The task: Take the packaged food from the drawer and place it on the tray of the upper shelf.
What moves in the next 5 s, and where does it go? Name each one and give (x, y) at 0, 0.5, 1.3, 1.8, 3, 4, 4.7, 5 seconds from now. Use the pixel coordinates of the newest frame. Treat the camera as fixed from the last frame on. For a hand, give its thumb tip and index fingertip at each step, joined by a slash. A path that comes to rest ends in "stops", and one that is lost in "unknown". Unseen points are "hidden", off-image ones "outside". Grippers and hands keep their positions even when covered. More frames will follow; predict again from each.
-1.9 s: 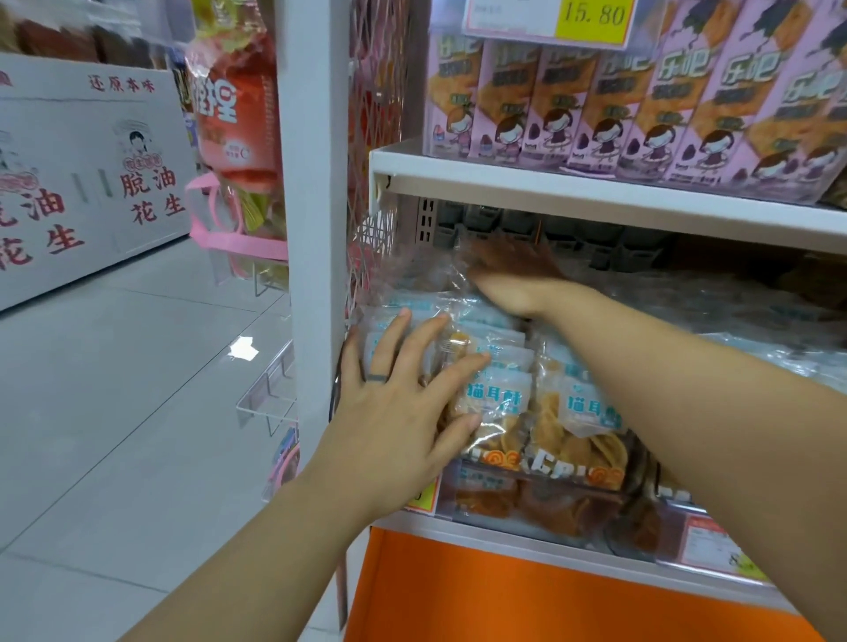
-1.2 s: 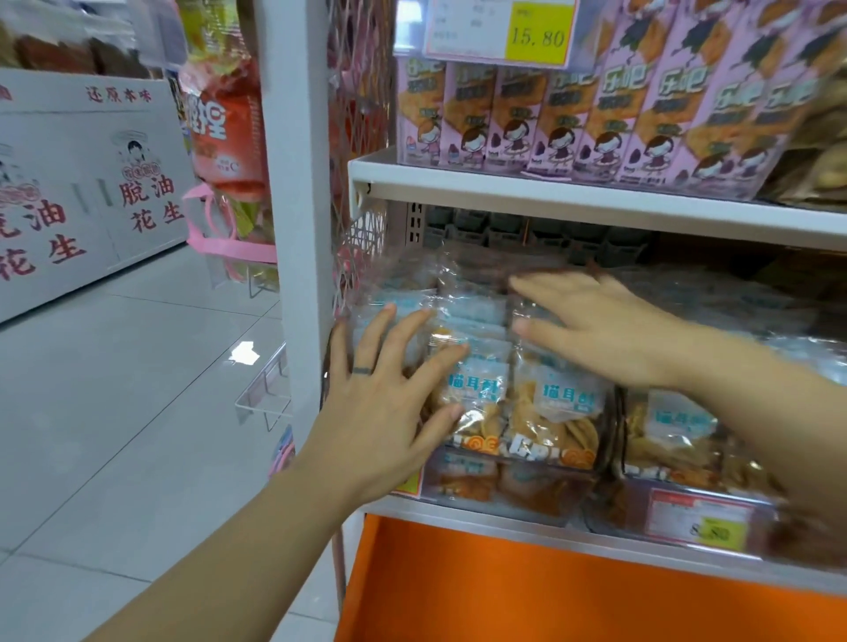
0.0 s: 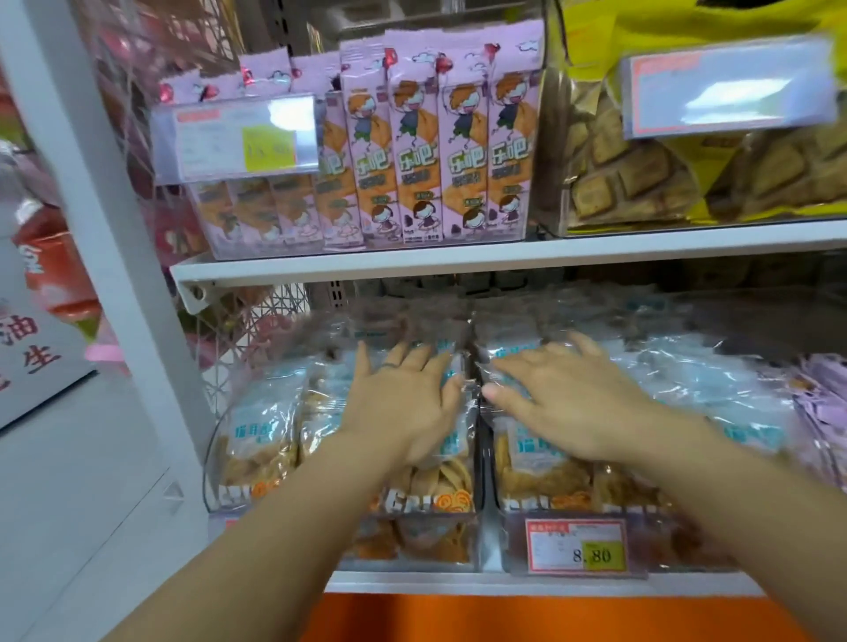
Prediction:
left hand: (454, 368)/(448, 336) (449, 329)/(430, 322) (531, 315)/(517, 311) (561, 331)/(540, 326) (619, 340)/(593, 308) (691, 364)/(667, 319) (698, 340)/(661, 317) (695, 355)/(688, 338)
right hand: (480, 376)/(482, 349) (481, 345)/(484, 336) (575, 317)/(566, 305) (568, 317)/(565, 289) (619, 320)/(603, 320) (745, 439)/(723, 344) (735, 447)/(721, 351) (750, 460)/(738, 364)

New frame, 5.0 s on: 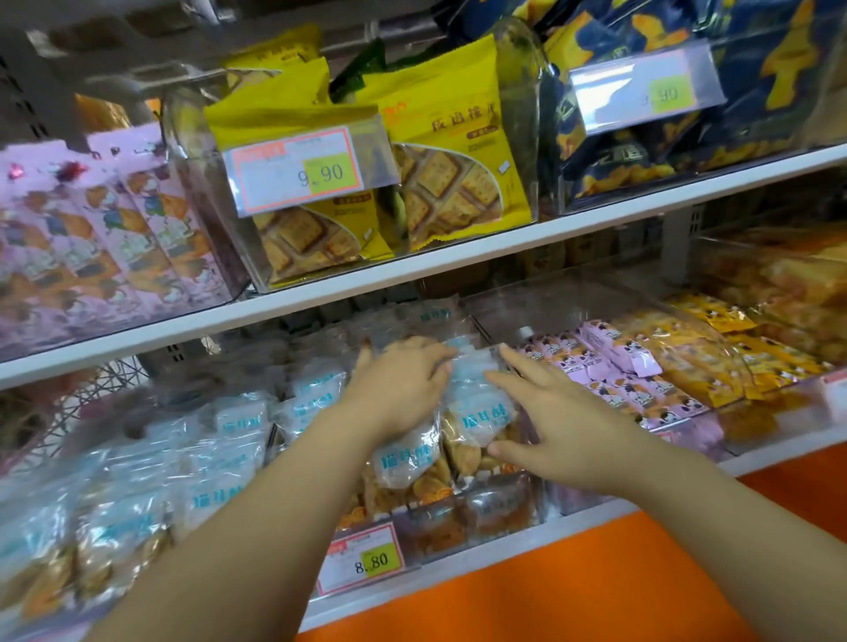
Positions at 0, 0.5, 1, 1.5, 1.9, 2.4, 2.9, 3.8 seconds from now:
left hand: (449, 356)/(456, 340) (443, 354)/(439, 349) (389, 484)/(390, 431) (386, 524)/(385, 453) (333, 516)/(314, 458) (333, 493)/(341, 410) (340, 497)/(339, 422) (411, 482)/(413, 416)
right hand: (481, 440)/(477, 357) (473, 426)/(478, 351) (437, 531)/(411, 468) (408, 560)/(403, 472) (389, 504)/(359, 449) (401, 498)/(363, 443) (401, 506)/(363, 450) (487, 460)/(452, 419)

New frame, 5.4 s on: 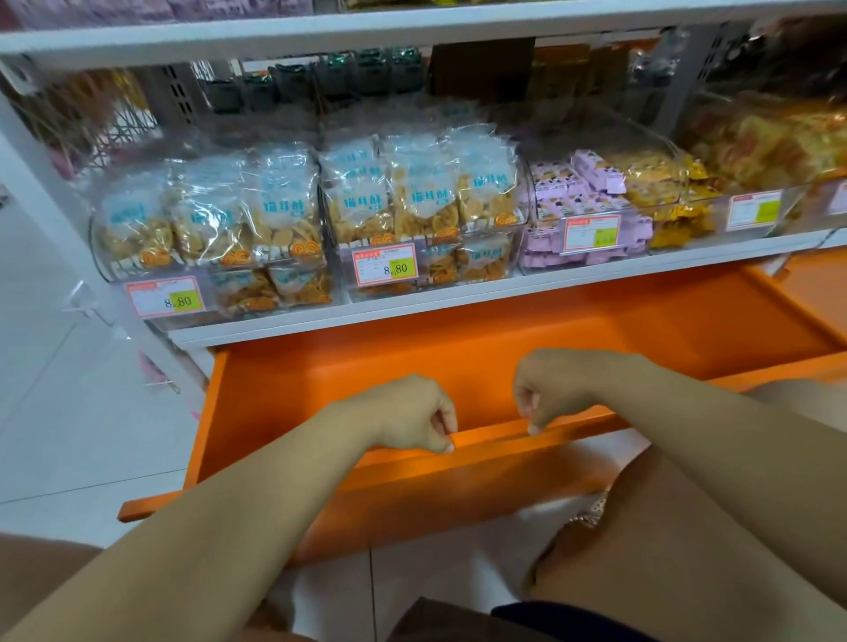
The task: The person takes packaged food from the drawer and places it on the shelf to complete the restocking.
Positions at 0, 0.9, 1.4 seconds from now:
orange drawer: (496, 390) (506, 361) (511, 342)
left hand: (447, 420)/(444, 411) (434, 340)/(449, 361) (425, 326)/(421, 327)
right hand: (525, 430)/(526, 417) (587, 307)/(598, 313) (580, 301)/(576, 294)

